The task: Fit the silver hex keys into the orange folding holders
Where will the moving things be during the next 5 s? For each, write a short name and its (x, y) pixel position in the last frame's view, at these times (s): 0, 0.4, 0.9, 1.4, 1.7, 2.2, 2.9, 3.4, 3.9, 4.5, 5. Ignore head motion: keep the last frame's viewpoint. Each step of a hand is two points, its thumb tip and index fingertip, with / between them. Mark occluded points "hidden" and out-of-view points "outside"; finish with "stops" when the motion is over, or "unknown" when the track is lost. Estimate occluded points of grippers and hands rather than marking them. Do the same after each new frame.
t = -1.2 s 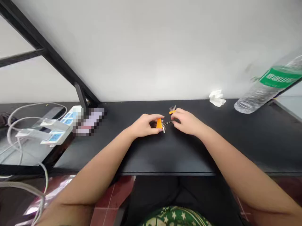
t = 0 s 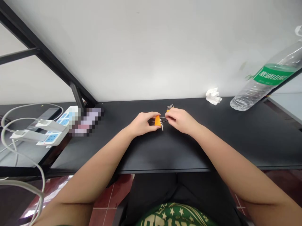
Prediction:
orange hex key holder: (158, 121) (158, 122) (157, 121) (159, 122) (160, 122) (161, 118) (154, 117) (157, 119) (158, 121) (161, 126) (149, 116)
left hand: (159, 127)/(161, 116) (159, 128)/(161, 117) (159, 127)/(162, 116) (161, 128)/(164, 118) (162, 128)/(164, 115) (164, 125)/(163, 110) (157, 123)/(157, 114) (159, 125)/(160, 116) (160, 127)/(161, 118) (163, 134)/(167, 123) (152, 120)/(151, 114)
right hand: (169, 118)/(168, 121) (169, 117)/(168, 121) (167, 117)/(164, 119) (165, 118)/(163, 121) (163, 118)/(165, 119) (164, 114)/(167, 118) (172, 121)/(172, 122) (171, 121)/(170, 122) (170, 117)/(168, 121) (161, 119)/(167, 119) (174, 116)/(173, 112)

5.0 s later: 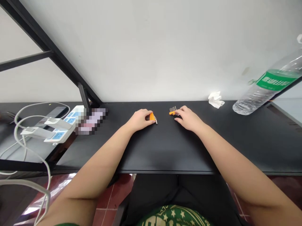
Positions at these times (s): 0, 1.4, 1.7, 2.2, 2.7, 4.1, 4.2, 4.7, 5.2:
orange hex key holder: (173, 113) (162, 117) (163, 121) (160, 121) (156, 119) (163, 128) stops
long silver hex key: hidden hidden hidden (167, 119) hidden (176, 115) stops
left hand: (154, 121)/(154, 115) (164, 121)/(163, 115) (166, 128)/(166, 117) (162, 127)/(161, 123) (157, 125)/(155, 122) (164, 134)/(164, 132) (164, 136)/(162, 133) (162, 135)/(160, 131) (161, 134)/(159, 131)
right hand: (176, 118)/(175, 114) (164, 122)/(166, 122) (165, 119)/(168, 125) (169, 116)/(172, 123) (173, 111)/(180, 116) (167, 127)/(167, 129) (166, 128)/(166, 131) (165, 126)/(168, 129) (164, 127)/(168, 129)

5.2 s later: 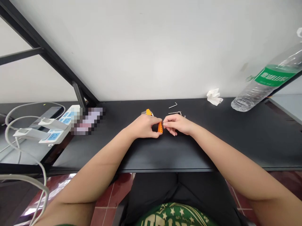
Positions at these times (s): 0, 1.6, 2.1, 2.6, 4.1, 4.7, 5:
orange hex key holder: (160, 127) hidden hidden (164, 147) (157, 113) (159, 113) (159, 114)
large silver hex key: hidden (174, 119) (176, 121) (178, 122) (166, 114) (162, 116) (163, 117)
right hand: (162, 125)/(166, 128) (181, 120)/(180, 120) (185, 121)/(184, 122) (180, 113)/(177, 113) (175, 119)/(174, 121) (177, 111)/(177, 111) (182, 115)/(180, 116)

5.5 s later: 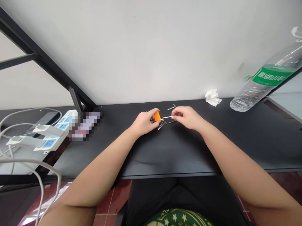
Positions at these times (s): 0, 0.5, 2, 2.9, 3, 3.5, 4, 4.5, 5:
orange hex key holder: (157, 116) (158, 117) (159, 119) (161, 121) (161, 120) (161, 121) (157, 118) stops
medium silver hex key: (173, 122) (173, 122) (165, 119) (165, 119) (165, 120) (164, 120) (165, 116) stops
medium silver hex key: (171, 108) (171, 108) (171, 108) (171, 108) (171, 108) (171, 108) (171, 108) (172, 109) (169, 116)
left hand: (159, 122)/(160, 114) (160, 123)/(161, 115) (159, 124)/(162, 115) (161, 125)/(163, 120) (161, 125)/(164, 117) (160, 126)/(165, 120) (159, 123)/(161, 116) (159, 123)/(161, 115) (158, 122)/(161, 113)
right hand: (174, 117)/(174, 118) (173, 116)/(171, 120) (174, 121)/(171, 123) (172, 118)/(167, 116) (174, 115)/(169, 113) (167, 121)/(164, 122) (169, 115)/(171, 119) (178, 111)/(175, 109) (174, 121)/(174, 121)

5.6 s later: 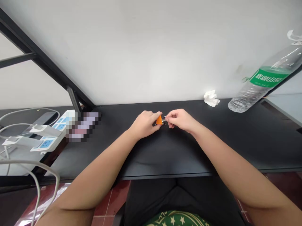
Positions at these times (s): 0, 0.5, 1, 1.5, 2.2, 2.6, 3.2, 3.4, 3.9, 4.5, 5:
small silver hex key: hidden hidden hidden hidden hidden (163, 124) (168, 117) (164, 114) (164, 115) (164, 116) hidden
left hand: (159, 124)/(162, 116) (161, 126)/(163, 118) (160, 126)/(163, 112) (159, 125)/(161, 114) (159, 124)/(163, 116) (158, 121)/(160, 110) (158, 121)/(159, 111) (159, 122)/(159, 112) (159, 123)/(160, 112) (159, 124)/(161, 113) (161, 126)/(164, 118)
right hand: (166, 121)/(166, 122) (164, 121)/(164, 121) (170, 118)/(167, 116) (170, 121)/(170, 122) (166, 122)/(163, 121) (166, 122)/(165, 123) (174, 123)/(173, 123) (172, 116)/(168, 118) (171, 115)/(167, 118) (172, 115)/(167, 119) (168, 120)/(163, 124)

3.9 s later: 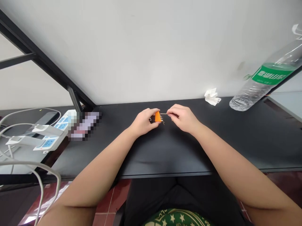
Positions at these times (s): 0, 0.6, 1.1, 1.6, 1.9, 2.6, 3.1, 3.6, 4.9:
thin silver hex key: (159, 126) (159, 126) (159, 126) (159, 126) (167, 124) (163, 113) (162, 116) hidden hidden
thin silver hex key: hidden hidden hidden hidden (167, 125) (168, 125) (168, 125) (166, 125) (165, 113)
left hand: (159, 122)/(160, 111) (159, 123)/(161, 112) (161, 125)/(164, 117) (154, 119)/(156, 108) (155, 120)/(155, 108) (157, 123)/(157, 112) (159, 125)/(161, 115) stops
right hand: (171, 114)/(167, 117) (172, 114)/(167, 118) (168, 119)/(163, 123) (165, 123)/(164, 125) (173, 127)/(173, 129) (170, 115)/(168, 118) (168, 116)/(164, 121) (168, 124)/(171, 124) (171, 113)/(168, 117)

